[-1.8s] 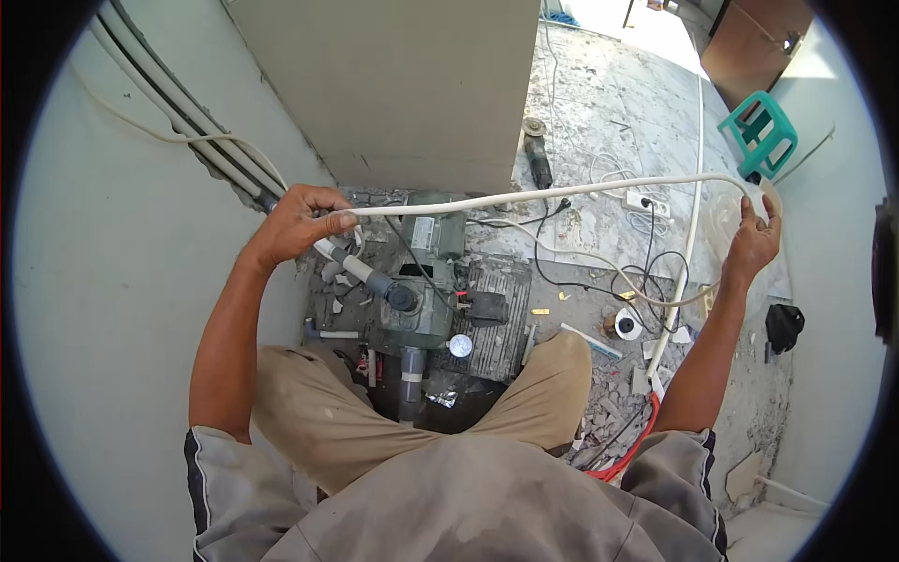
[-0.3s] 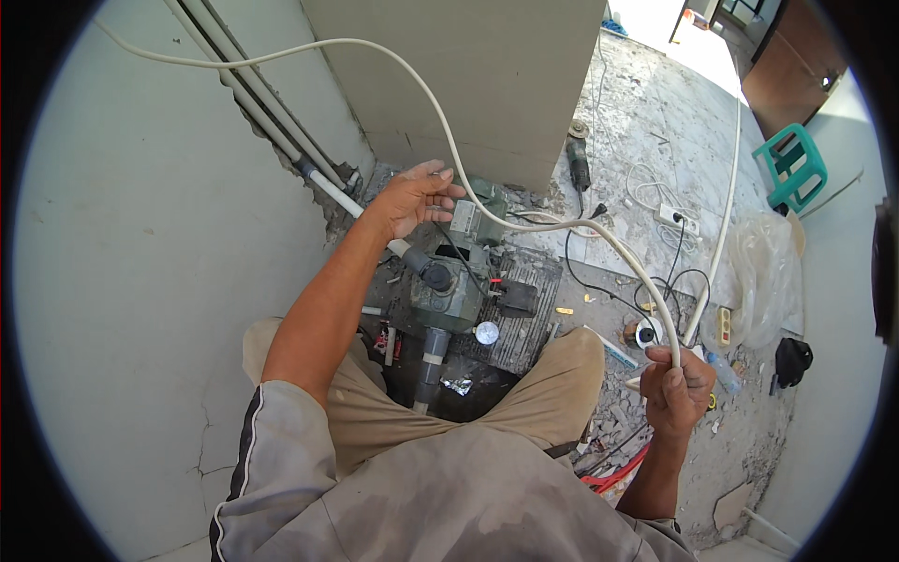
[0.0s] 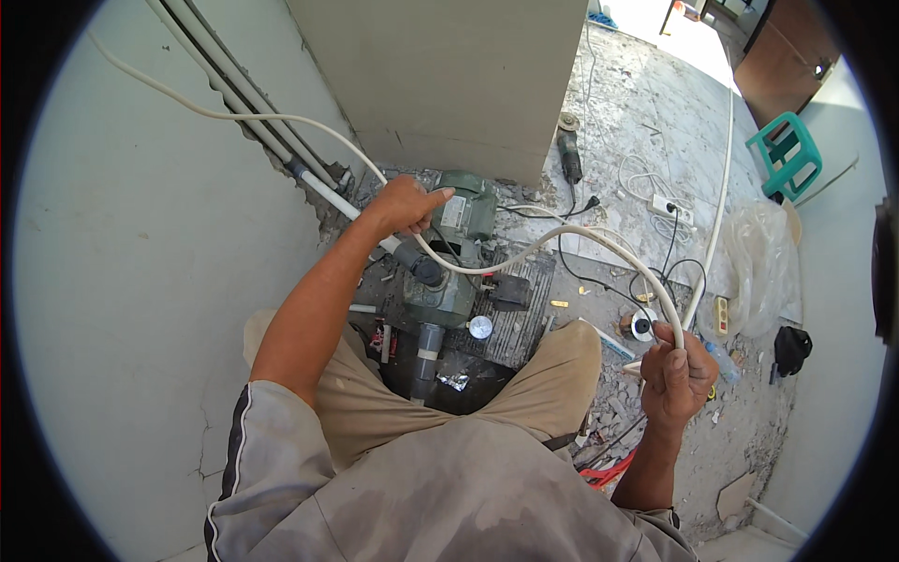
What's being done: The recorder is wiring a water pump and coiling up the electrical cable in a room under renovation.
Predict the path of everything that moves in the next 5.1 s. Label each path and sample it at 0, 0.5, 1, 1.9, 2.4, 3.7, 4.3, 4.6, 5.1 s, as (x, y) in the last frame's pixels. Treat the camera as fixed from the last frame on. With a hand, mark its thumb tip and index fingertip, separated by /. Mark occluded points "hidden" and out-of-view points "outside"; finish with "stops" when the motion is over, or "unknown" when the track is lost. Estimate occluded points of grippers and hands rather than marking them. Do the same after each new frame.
white electrical cable: (485, 270) (466, 268) (460, 236) (447, 241) (430, 258) (460, 271) (437, 265) (444, 271) (461, 276)
black power cord with plug: (442, 242) (429, 225) (428, 220) (422, 215) (422, 215) (433, 244) (448, 189) (469, 121) (502, 144)
left hand: (452, 189)/(432, 212) (422, 219)/(390, 225) (396, 175)/(400, 181) (363, 182)/(364, 186) (359, 174)/(361, 181) (451, 203)/(455, 223) (439, 197)/(453, 173) (415, 177)/(416, 170) (413, 199)/(412, 188)
right hand: (683, 354)/(659, 327) (679, 372)/(659, 338) (667, 302)/(655, 287) (575, 332)/(569, 335) (474, 238)/(474, 227) (414, 300)/(410, 240) (477, 161)/(463, 168) (521, 63)/(520, 54) (577, 106)/(575, 100)

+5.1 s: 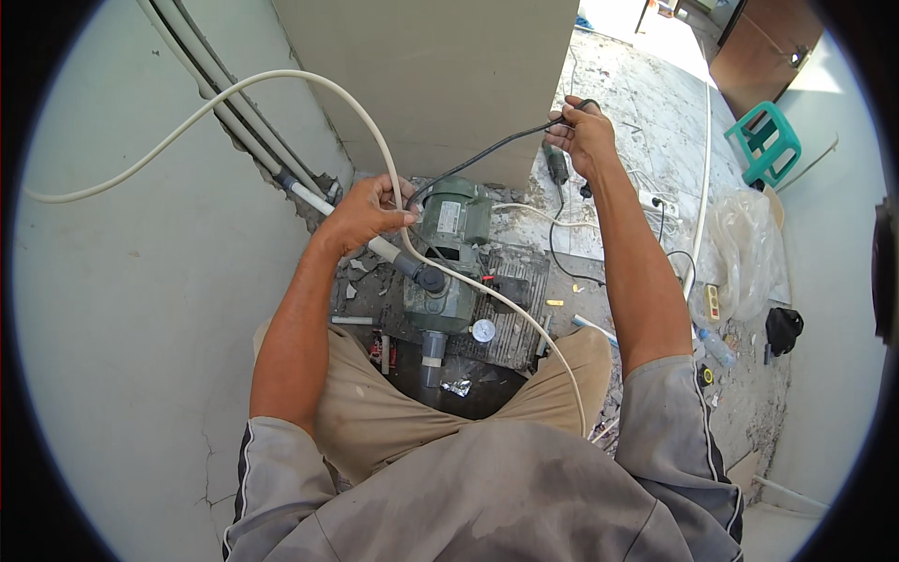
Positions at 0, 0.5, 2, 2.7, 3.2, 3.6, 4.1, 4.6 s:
white electrical cable: (464, 278) (465, 273) (549, 306) (642, 223) (596, 131) (625, 159) (592, 189) (563, 192)
black power cord with plug: (492, 148) (473, 129) (507, 235) stops
left hand: (412, 204)/(410, 193) (401, 192)/(398, 182) (425, 218)/(424, 188) (365, 177)/(363, 185) (424, 166)/(420, 175) (400, 151)/(401, 159) (421, 129)/(421, 139) (407, 140)/(405, 154)
right hand: (566, 107)/(564, 101) (486, 257)/(493, 247) (476, 264)/(480, 242) (790, 296)/(791, 300) (850, 191)/(837, 186) (685, 311)/(705, 308) (556, 393)/(569, 388) (619, 374)/(630, 360)

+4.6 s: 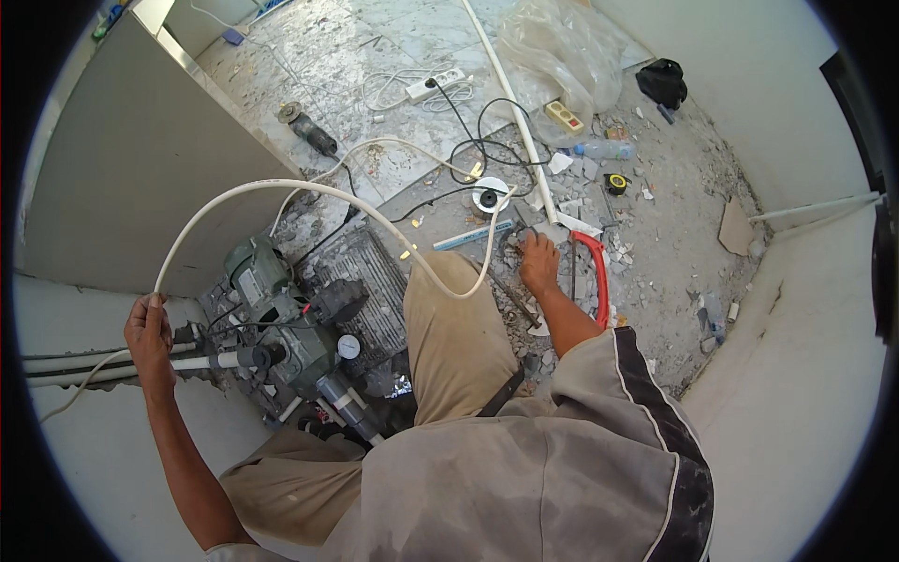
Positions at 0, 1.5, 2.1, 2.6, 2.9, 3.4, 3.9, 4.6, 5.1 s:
white electrical cable: (295, 184) (307, 228) (351, 260) (343, 268) (316, 267) (314, 321) (336, 321) (281, 332) (302, 308)
hammer with orange handle: (523, 250) (528, 262) stops
left hand: (152, 295)/(164, 300) (183, 319)/(190, 326) (204, 335)/(209, 340) (203, 343)/(207, 349) (226, 331)/(229, 332) (242, 366)/(240, 360) (235, 376)/(234, 377) (239, 381)/(238, 381) (222, 374)/(221, 371)
right hand: (525, 256)/(525, 234) (535, 291)/(540, 273) (568, 247)/(575, 233) (606, 175)/(613, 164) (513, 231)/(509, 223) (351, 299)/(349, 278) (485, 209)/(512, 176) (505, 81)/(484, 63) (508, 181)/(507, 187)

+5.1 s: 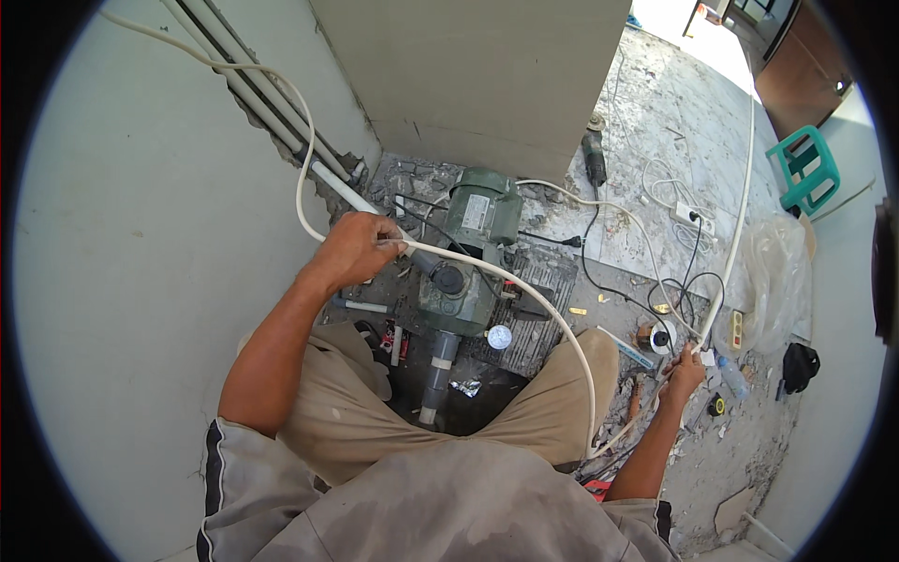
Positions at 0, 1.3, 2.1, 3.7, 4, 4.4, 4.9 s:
white electrical cable: (506, 275) (467, 269) (457, 274) (413, 171) (448, 215) (456, 234) (472, 224)
left hand: (399, 247)/(395, 241) (408, 246)/(409, 235) (396, 248)/(391, 243) outside (265, 2)/(281, 13) (349, 116)/(339, 120) (426, 189)/(432, 189)
right hand: (687, 343)/(682, 345) (519, 310)/(526, 286) (505, 310)/(506, 295) (602, 315)/(607, 303) (629, 322)/(634, 313) (611, 330)/(615, 322) (617, 318)/(621, 309)

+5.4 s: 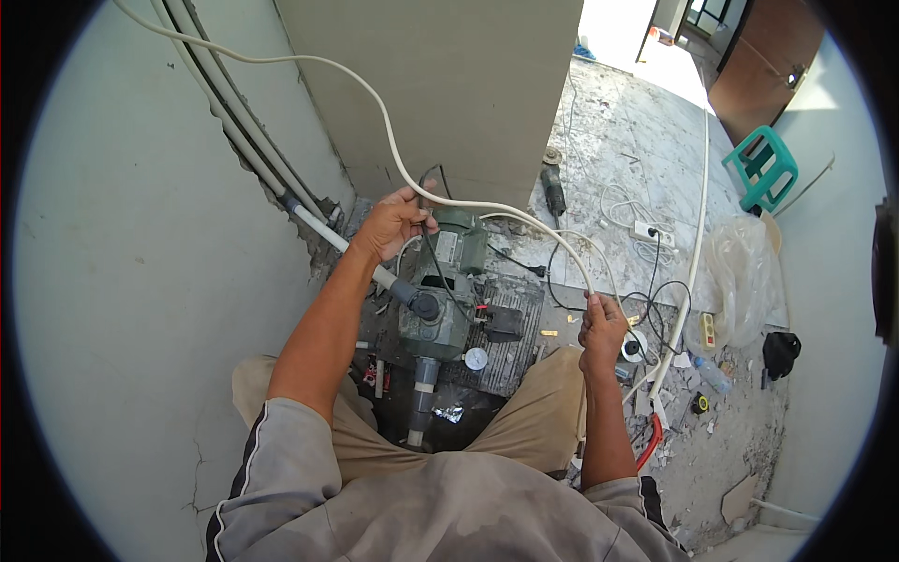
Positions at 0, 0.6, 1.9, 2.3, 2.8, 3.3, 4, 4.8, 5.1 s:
white electrical cable: (457, 202) (472, 151) (493, 247) (506, 310) (530, 302) (534, 297) (514, 308) (467, 319) (467, 319)
black power cord with plug: (426, 190) (486, 177) (504, 247) stops
left hand: (421, 206)/(433, 188) (489, 186)/(500, 192) (512, 226)/(516, 224) (491, 226)/(488, 223) (521, 181)/(498, 185) (552, 187)/(529, 185) (541, 213)/(522, 212) (721, 294)/(699, 284) (726, 440)/(705, 433)
right hand: (592, 295)/(585, 296) (562, 234)/(552, 237) (522, 239)/(537, 232) (509, 320)/(549, 266) outside unknown

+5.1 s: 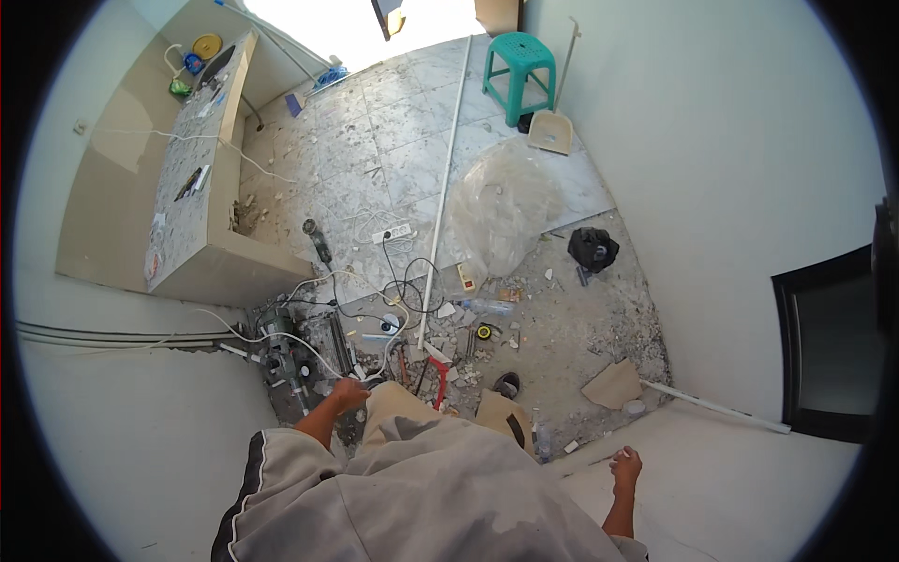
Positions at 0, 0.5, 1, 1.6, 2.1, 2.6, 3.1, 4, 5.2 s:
black plastic bag: (593, 249) (593, 249) (593, 249) (593, 249) (610, 243) (610, 244) (592, 266) (593, 268) (595, 280)
left hand: (370, 392)/(367, 387) (431, 362)/(429, 362) (525, 312)/(517, 313) (568, 356)/(545, 321) (581, 368)/(552, 340) (584, 370)/(554, 342) (577, 367)/(545, 338) stops
right hand: (616, 458)/(621, 454) (634, 384)/(639, 374) (628, 360)/(631, 354) (582, 273)/(595, 269) (585, 238)/(589, 223) (590, 236)/(594, 218) (609, 261)/(608, 259) (607, 266)/(605, 260) (609, 280)/(612, 280)

